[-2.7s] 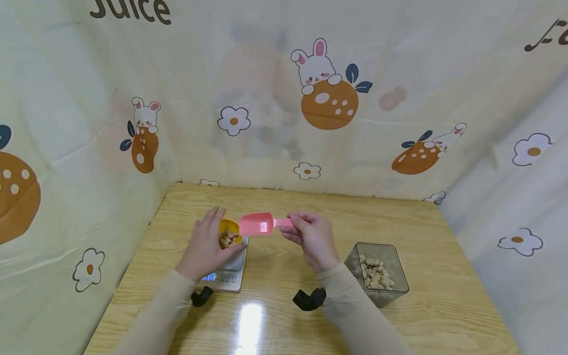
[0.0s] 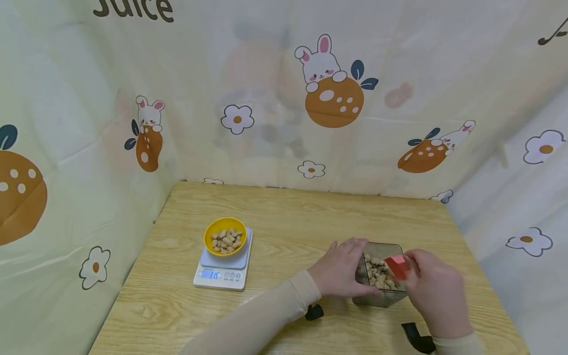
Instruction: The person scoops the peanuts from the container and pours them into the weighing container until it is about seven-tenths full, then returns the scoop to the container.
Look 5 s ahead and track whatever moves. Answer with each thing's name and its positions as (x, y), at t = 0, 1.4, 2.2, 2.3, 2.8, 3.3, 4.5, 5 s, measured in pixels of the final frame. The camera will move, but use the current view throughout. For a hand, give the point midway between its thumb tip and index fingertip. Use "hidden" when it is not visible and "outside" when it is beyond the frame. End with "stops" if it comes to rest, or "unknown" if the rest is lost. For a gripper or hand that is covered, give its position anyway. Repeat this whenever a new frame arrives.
pink plastic scoop: (399, 266) (390, 264) (386, 270) (387, 269) (389, 265) (385, 265) stops
right hand: (414, 255) (409, 241) (400, 248) (405, 245) (416, 246) (409, 247) (402, 245) (411, 247)

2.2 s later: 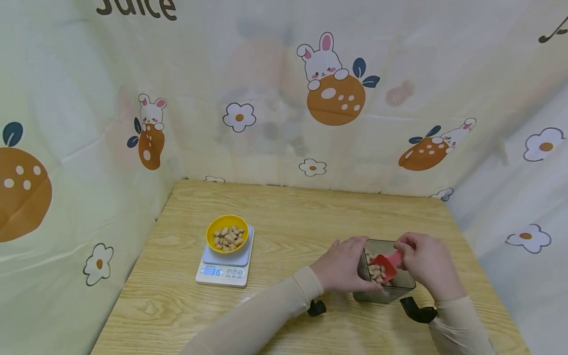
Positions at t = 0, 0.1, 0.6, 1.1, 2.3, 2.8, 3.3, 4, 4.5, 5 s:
pink plastic scoop: (387, 266) (388, 266) (390, 262) (386, 262) (382, 259) (384, 259) (381, 257) (393, 257) (395, 254) (379, 241)
scoopful of peanuts: hidden hidden (375, 266) (374, 263) (373, 260) (376, 261) (374, 258) (379, 257) (382, 253) (366, 240)
left hand: (382, 258) (382, 258) (382, 258) (382, 258) (382, 257) (382, 257) (382, 257) (383, 258) (379, 258) (351, 246)
right hand: (401, 245) (405, 243) (417, 243) (410, 244) (403, 242) (412, 244) (405, 240) (424, 248) (428, 244) (410, 231)

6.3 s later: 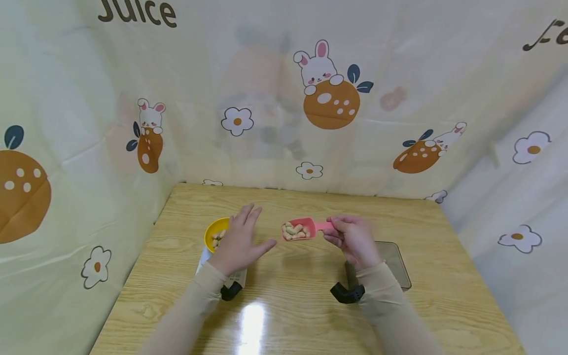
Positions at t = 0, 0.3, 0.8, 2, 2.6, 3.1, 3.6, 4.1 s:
pink plastic scoop: (306, 229) (293, 227) (269, 224) (246, 219) (253, 227) (297, 224) (370, 240) (392, 257)
scoopful of peanuts: (295, 232) (281, 229) (258, 227) hidden hidden hidden hidden hidden
left hand: (278, 222) (260, 223) (240, 230) (237, 234) (240, 233) (246, 235) (256, 244) (274, 253)
right hand: (337, 217) (323, 215) (299, 213) (269, 212) (282, 214) (330, 213) (404, 233) (428, 251)

